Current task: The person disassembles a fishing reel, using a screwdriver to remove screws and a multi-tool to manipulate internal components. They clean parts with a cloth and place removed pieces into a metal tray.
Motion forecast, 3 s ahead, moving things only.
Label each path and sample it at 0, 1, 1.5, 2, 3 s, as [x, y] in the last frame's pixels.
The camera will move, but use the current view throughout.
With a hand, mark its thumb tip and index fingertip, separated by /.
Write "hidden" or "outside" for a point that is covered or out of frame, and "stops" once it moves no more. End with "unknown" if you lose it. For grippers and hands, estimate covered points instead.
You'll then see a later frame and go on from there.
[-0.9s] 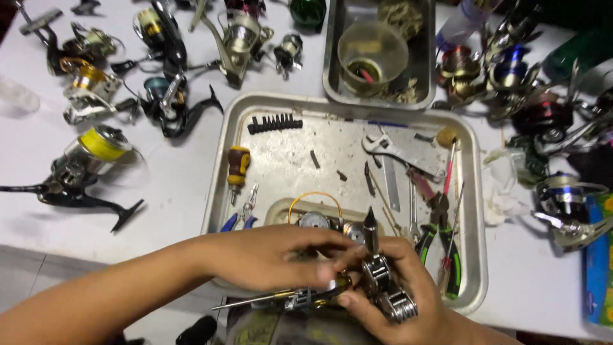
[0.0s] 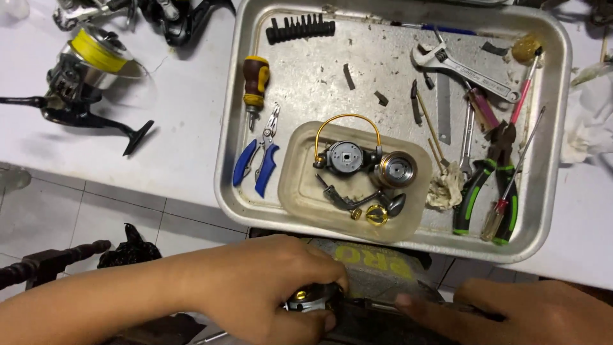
black and gold fishing reel body: [311, 299] [314, 301] [306, 291] [306, 224] [314, 244]
silver folding multi-tool: [455, 310] [448, 313] [462, 332] [456, 281] [440, 289]
left hand: [325, 324]/[339, 311] [327, 325]/[330, 323] [319, 317]/[331, 301] [325, 242]/[339, 200] [333, 255]/[325, 220]
right hand: outside/[398, 295] outside/[388, 296] outside/[396, 264] [423, 302]/[389, 218] [417, 310]/[375, 248]

